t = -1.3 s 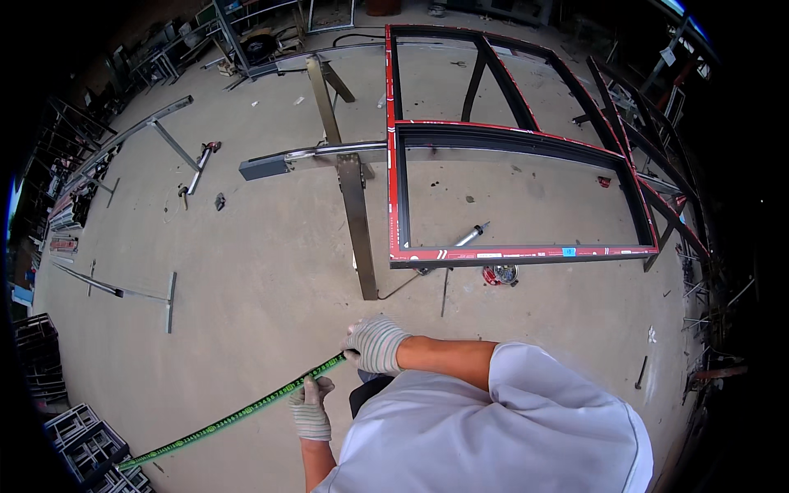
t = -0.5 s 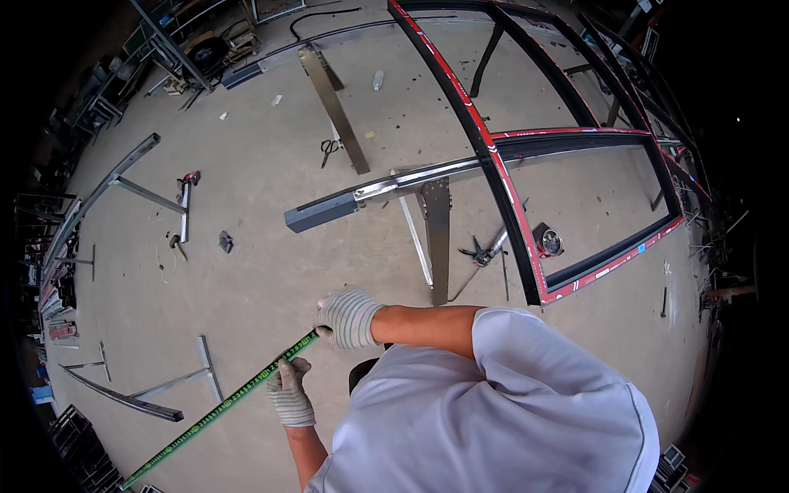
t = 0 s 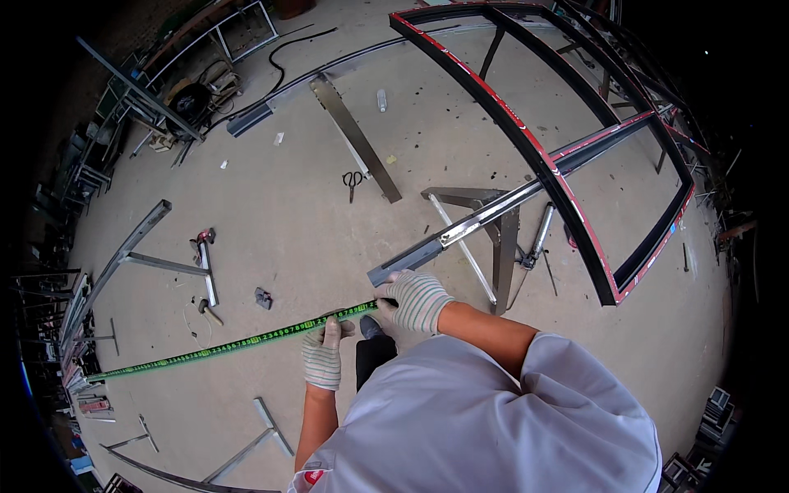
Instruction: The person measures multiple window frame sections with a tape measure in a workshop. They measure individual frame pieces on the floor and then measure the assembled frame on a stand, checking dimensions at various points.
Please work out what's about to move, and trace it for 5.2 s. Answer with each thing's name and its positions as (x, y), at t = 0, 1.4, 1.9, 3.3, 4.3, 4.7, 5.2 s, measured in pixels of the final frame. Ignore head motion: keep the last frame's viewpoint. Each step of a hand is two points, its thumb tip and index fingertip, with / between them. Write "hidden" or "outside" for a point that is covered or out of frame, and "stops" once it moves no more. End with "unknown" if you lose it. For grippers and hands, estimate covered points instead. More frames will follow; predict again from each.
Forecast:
tape measure with green blade and black case: (253, 341) (298, 79) (402, 52) (568, 161) (561, 161) stops
left hand: (331, 317)/(347, 323) (328, 112)/(332, 123) (405, 97)/(402, 109) (563, 159)/(554, 164) (571, 155)/(565, 157) stops
right hand: (385, 304)/(383, 296) (349, 131)/(353, 132) (408, 125)/(412, 129) (477, 196)/(477, 202) (494, 194)/(496, 199) (497, 192)/(499, 197) (504, 188)/(505, 194)

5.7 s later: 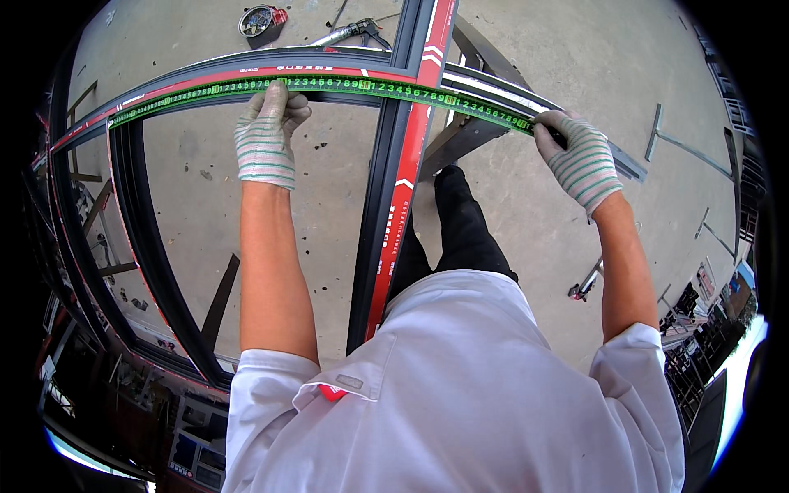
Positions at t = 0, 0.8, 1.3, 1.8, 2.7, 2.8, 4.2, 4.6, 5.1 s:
tape measure with green blade and black case: (327, 84) (335, 83) (317, 84) (297, 84) (293, 78) (293, 78) (287, 74) (264, 77) (245, 82)
left hand: (277, 84)/(288, 88) (276, 86)/(286, 86) (277, 84)/(285, 87) (278, 83)/(288, 88) (420, 131)/(406, 98) (421, 133)/(407, 98) (408, 130)/(396, 108) (319, 77)/(334, 90) (264, 79)/(281, 85)
right hand: (540, 131)/(538, 123) (553, 140)/(541, 128) (497, 114)/(490, 104) (449, 99)/(452, 96) (461, 93)/(464, 91) (461, 92)/(465, 89) (463, 98)/(467, 93) (469, 104)/(471, 97) (457, 107)/(460, 103)

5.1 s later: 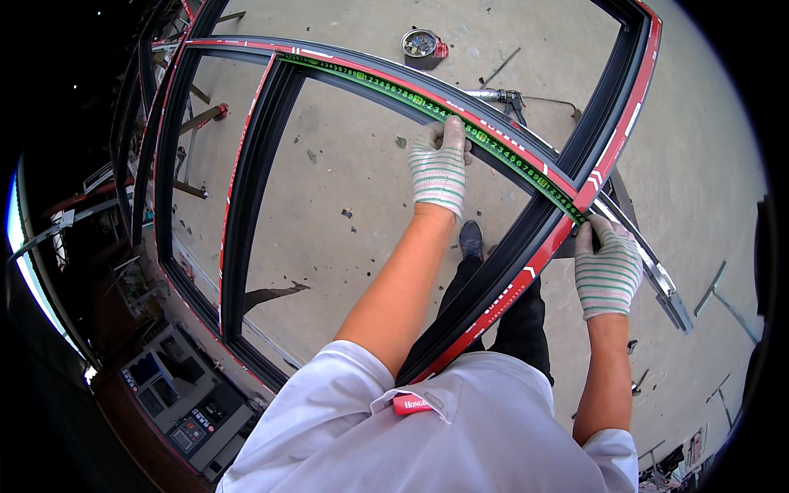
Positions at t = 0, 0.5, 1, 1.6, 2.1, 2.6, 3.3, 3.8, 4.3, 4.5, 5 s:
tape measure with green blade and black case: (438, 110) (468, 128) (480, 135) (481, 136) (481, 136) (480, 135) (480, 135) (479, 134) (473, 130) (475, 130) (418, 216)
left hand: (455, 117)/(462, 130) (441, 113)/(447, 125) (443, 110)/(441, 119) (441, 110)/(441, 118) (444, 112)/(440, 118) (444, 111)/(441, 118) (441, 109)/(443, 120) (441, 108)/(443, 121) (441, 108)/(444, 121) (454, 123)/(458, 135) (518, 292)/(523, 270)
right hand: (591, 226)/(593, 223) (586, 223)/(589, 220) (585, 220)/(589, 220) (584, 219)/(588, 221) (584, 219)/(589, 220) (583, 220)/(589, 219) (584, 219)/(589, 220) (585, 221)/(588, 220) (587, 219)/(587, 219) (588, 229)/(590, 219) (525, 286)/(522, 279)

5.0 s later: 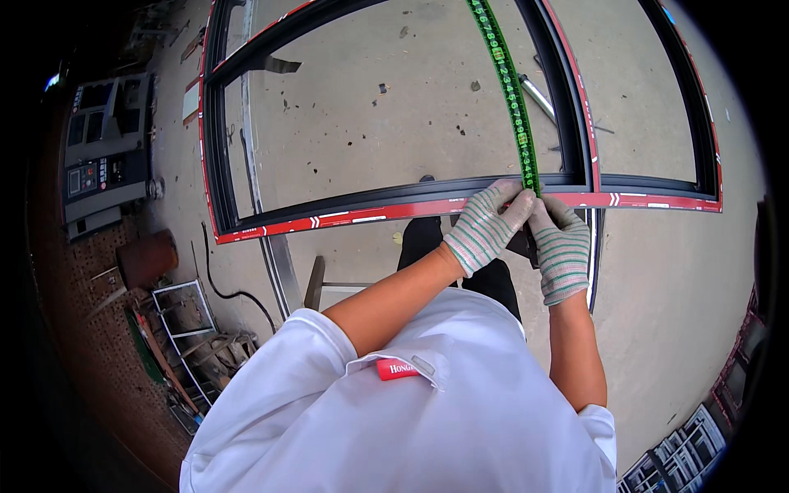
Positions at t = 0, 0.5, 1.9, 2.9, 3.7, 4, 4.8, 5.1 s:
tape measure with green blade and black case: (512, 92) (343, 95) (223, 182) (221, 191) (217, 201) stops
left hand: (528, 197)/(535, 193) (391, 191)/(410, 196) (245, 271)/(253, 271) (233, 260)/(238, 260) stops
right hand: (532, 200)/(527, 200) (430, 197)/(442, 175) (263, 213)/(268, 211) (290, 226)/(287, 217) (288, 225)/(284, 215) (288, 225)/(282, 215) (289, 224)/(283, 216) (285, 227)/(275, 217)

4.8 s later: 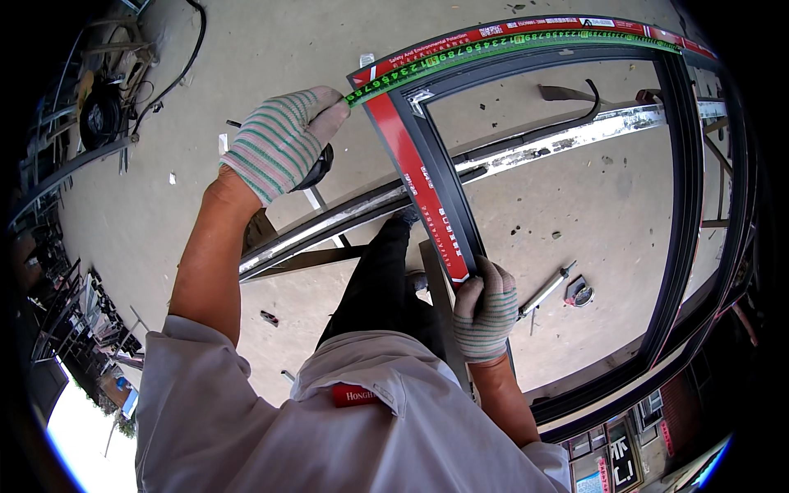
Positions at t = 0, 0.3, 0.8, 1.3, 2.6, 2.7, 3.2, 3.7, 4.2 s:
tape measure with green blade and black case: (469, 53) (467, 52) (468, 50) (463, 49) (467, 50) (469, 49) (472, 48) (492, 40) (529, 46)
left hand: (333, 105)/(331, 109) (337, 104)/(334, 108) (339, 103)/(334, 110) (340, 102)/(334, 112) (340, 103)/(337, 110) (340, 103)/(335, 109) (347, 98)/(337, 112) (347, 102)/(338, 118) (356, 124)/(350, 143)
right hand: (474, 280)/(483, 258) (470, 278)/(483, 251) (390, 157)/(398, 91) (390, 157)/(395, 96) (408, 194)/(418, 130) (409, 197)/(418, 136) (422, 224)/(431, 168) (438, 267)/(453, 221) (478, 334)/(507, 312)

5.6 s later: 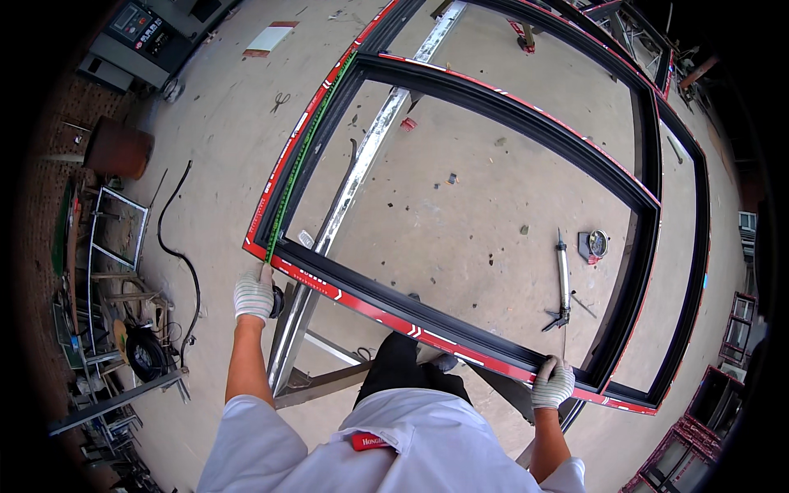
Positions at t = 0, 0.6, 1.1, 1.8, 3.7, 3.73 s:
tape measure with green blade and black case: (296, 166) (295, 170) (279, 192) (274, 200) (287, 183) (287, 182)
left hand: (266, 268)/(265, 268) (265, 267)/(262, 269) (256, 260)/(257, 261) stops
right hand: (553, 361)/(549, 361) (557, 361)/(554, 360) (562, 359)/(558, 361) (564, 359)/(561, 361) (392, 323)/(392, 292) (391, 323)/(392, 292)

